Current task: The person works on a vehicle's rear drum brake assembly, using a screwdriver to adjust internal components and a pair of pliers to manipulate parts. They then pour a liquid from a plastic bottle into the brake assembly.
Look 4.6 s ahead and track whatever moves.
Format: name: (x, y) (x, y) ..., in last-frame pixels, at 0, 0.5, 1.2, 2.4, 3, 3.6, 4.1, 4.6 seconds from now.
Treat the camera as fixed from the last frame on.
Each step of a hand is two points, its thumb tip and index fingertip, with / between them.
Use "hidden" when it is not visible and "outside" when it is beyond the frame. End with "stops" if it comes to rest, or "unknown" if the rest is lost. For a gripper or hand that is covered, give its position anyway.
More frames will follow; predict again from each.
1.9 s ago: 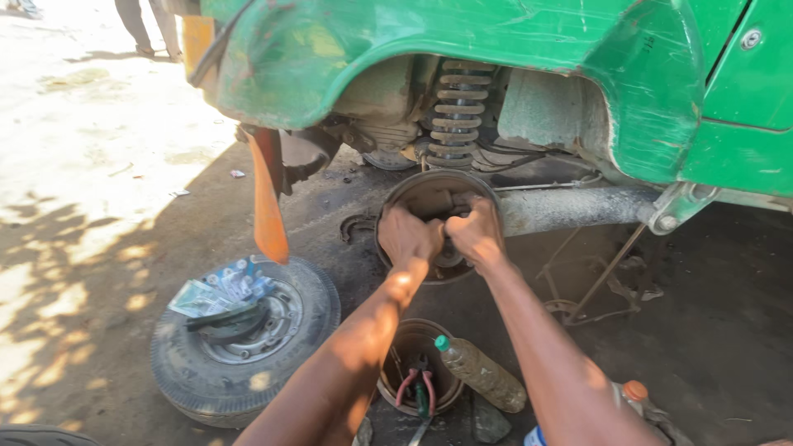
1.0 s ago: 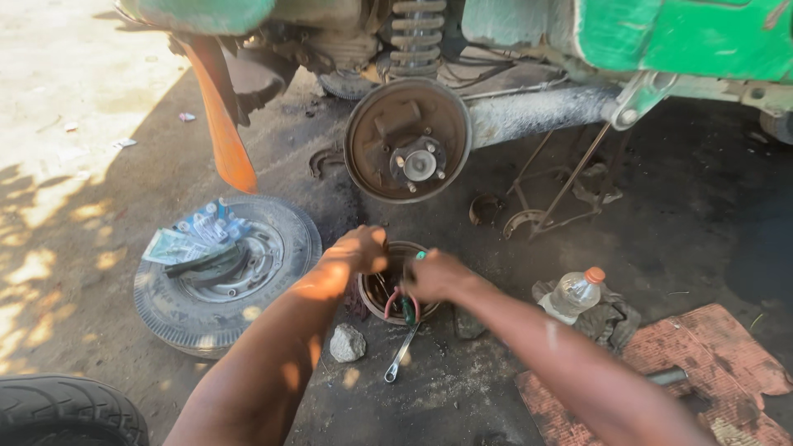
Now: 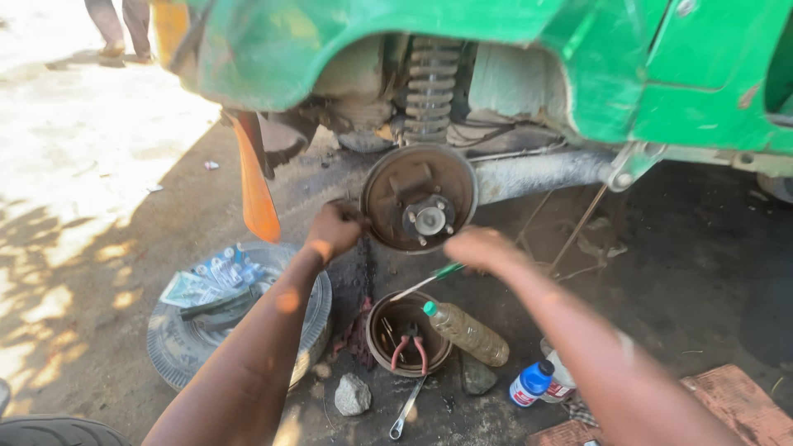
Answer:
green-handled screwdriver: (429, 280) (477, 199) (441, 177) (411, 201) (407, 189) (410, 187) (394, 190) (398, 184)
left hand: (368, 221)/(362, 221) (395, 201)/(386, 188) (394, 185)/(388, 165) stops
right hand: (458, 256)/(463, 261) (502, 184)/(522, 183) (456, 182)/(466, 170) (421, 225)/(427, 203) (413, 206)/(422, 190) (420, 201)/(425, 184) (403, 218)/(403, 201) (408, 203)/(418, 202)

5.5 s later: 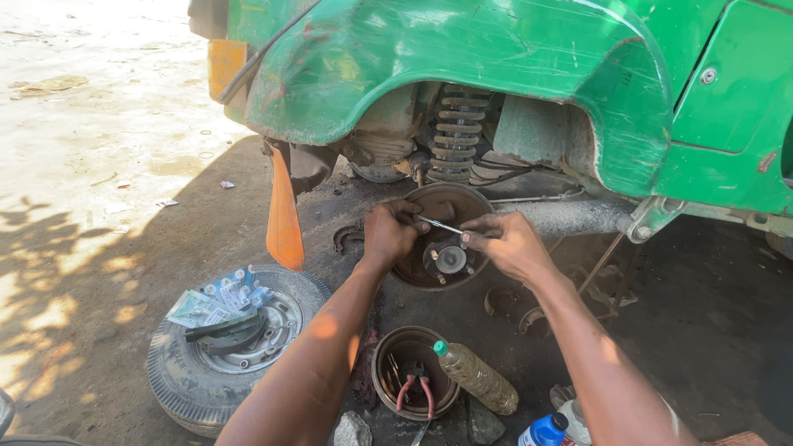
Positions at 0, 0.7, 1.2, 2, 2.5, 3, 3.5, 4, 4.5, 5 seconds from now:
green-handled screwdriver: (456, 232) (426, 230) (427, 238) (413, 240) (448, 249) (432, 252) (430, 248) (437, 253) (452, 252) (450, 252)
left hand: (428, 228)/(417, 210) (420, 231)/(406, 211) (408, 228)/(400, 218) (400, 229)/(394, 232) (405, 226)/(400, 228) (407, 229)/(397, 230) (418, 229)/(403, 211) (407, 230)/(410, 216) (406, 225)/(406, 218) (406, 222)/(404, 215)
right hand: (464, 240)/(462, 229) (441, 236)/(445, 225) (429, 248)/(434, 234) (411, 253)/(420, 245) (448, 258)/(455, 243) (438, 271)/(442, 256) (433, 262)/(436, 251) (443, 266)/(447, 251) (455, 263)/(460, 245) (454, 264)/(458, 246)

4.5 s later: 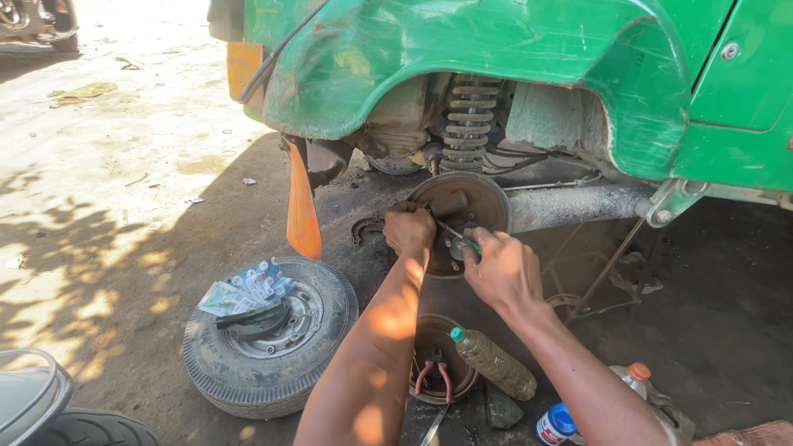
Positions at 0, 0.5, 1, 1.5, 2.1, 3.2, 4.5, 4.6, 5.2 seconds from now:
green-handled screwdriver: (462, 238) (461, 238) (451, 236) (438, 227) (451, 239) (461, 239) (449, 239) stops
right hand: (466, 249)/(470, 232) (464, 250)/(469, 233) (458, 251)/(464, 236) (445, 245)/(447, 227) (459, 255)/(462, 240) (471, 259)/(475, 242) (461, 258)/(457, 242) (459, 258)/(455, 240) (453, 254)/(454, 236)

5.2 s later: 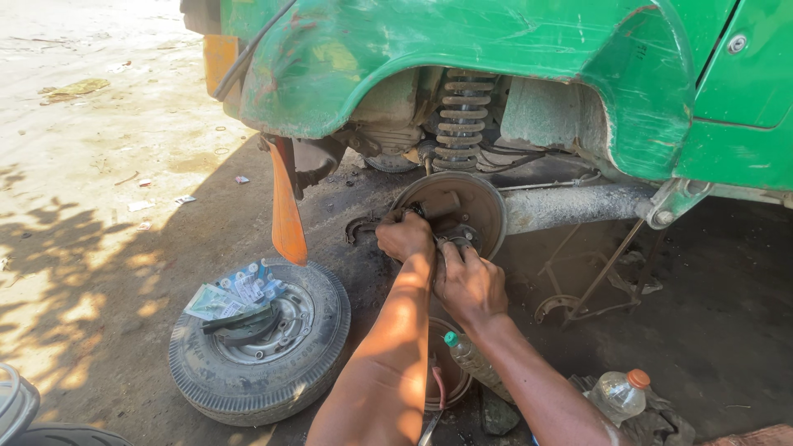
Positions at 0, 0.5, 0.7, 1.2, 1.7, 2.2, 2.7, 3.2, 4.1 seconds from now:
green-handled screwdriver: (439, 243) (446, 249) (442, 247) (440, 248) (441, 245) (480, 241) (476, 234) (496, 228) (499, 244)
left hand: (409, 217)/(405, 213) (408, 214)/(405, 212) (410, 216)/(407, 215) (408, 223)/(412, 225) (405, 226)/(404, 228) (420, 201)/(398, 222) (421, 234)/(414, 245) (401, 285)/(401, 290) (399, 220)/(389, 215)
right hand: (444, 260)/(445, 241) (455, 268)/(458, 253) (452, 272)/(452, 254) (451, 273)/(456, 246) (449, 260)/(452, 243) (485, 255)/(491, 237) (478, 243)/(487, 226) (499, 237)/(506, 220) (501, 255)/(508, 238)

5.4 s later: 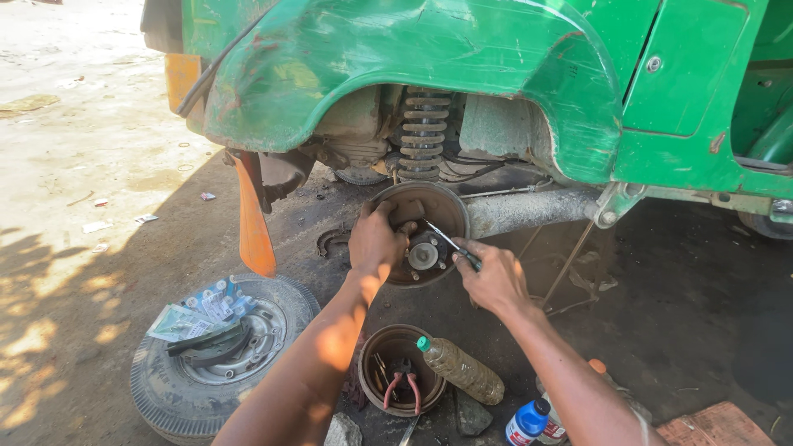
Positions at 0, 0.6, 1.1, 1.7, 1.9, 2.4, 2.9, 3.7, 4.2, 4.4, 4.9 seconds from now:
green-handled screwdriver: (457, 248) (449, 250) (443, 252) (427, 229) (422, 224) (419, 223) (419, 227) (413, 231) (427, 230) stops
left hand: (414, 230)/(393, 207) (428, 221)/(396, 212) (415, 222)/(393, 215) (415, 217)/(388, 211) (415, 215)/(390, 210) (412, 217)/(389, 209) (406, 224)/(390, 214) (411, 220)/(393, 212) (414, 222)/(391, 213) (418, 228)/(411, 205) (413, 230)/(419, 202)
right hand: (457, 261)/(458, 247) (447, 257)/(454, 241) (443, 258)/(445, 240) (429, 249)/(432, 232) (423, 249)/(426, 245) (408, 255)/(416, 254) (416, 246)/(419, 240) (373, 246)/(396, 226) (418, 240)/(436, 225) (424, 240)/(418, 229) (425, 242)/(425, 231)

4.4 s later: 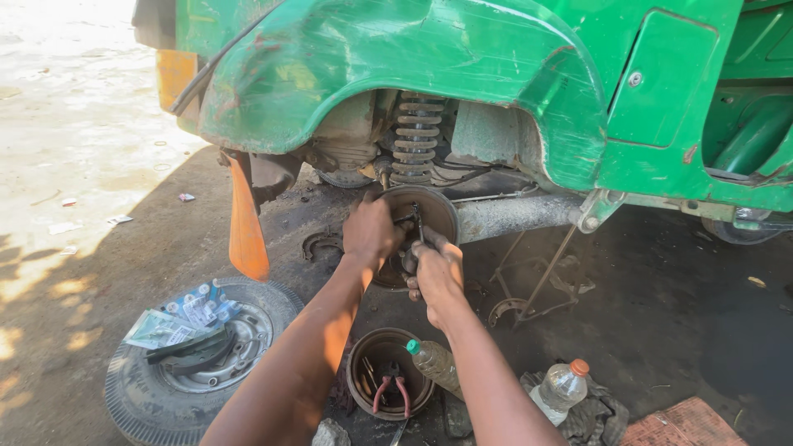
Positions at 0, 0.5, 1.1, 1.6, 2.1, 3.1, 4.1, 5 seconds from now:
green-handled screwdriver: (421, 234) (417, 233) (429, 246) (445, 241) (456, 251) (427, 237) (453, 288) (374, 389)
left hand: (408, 232)/(400, 209) (402, 234)/(408, 206) (414, 223)/(406, 206) (416, 227)/(411, 204) (416, 226)/(415, 203) (420, 218)/(423, 206) (369, 260)/(369, 235) (351, 366)/(343, 361)
right hand: (416, 244)/(409, 233) (416, 246)/(415, 235) (437, 236)/(439, 235) (448, 246)/(440, 234) (459, 252)/(448, 240) (428, 245)/(426, 227) (453, 307)/(454, 294) (386, 374)/(385, 365)

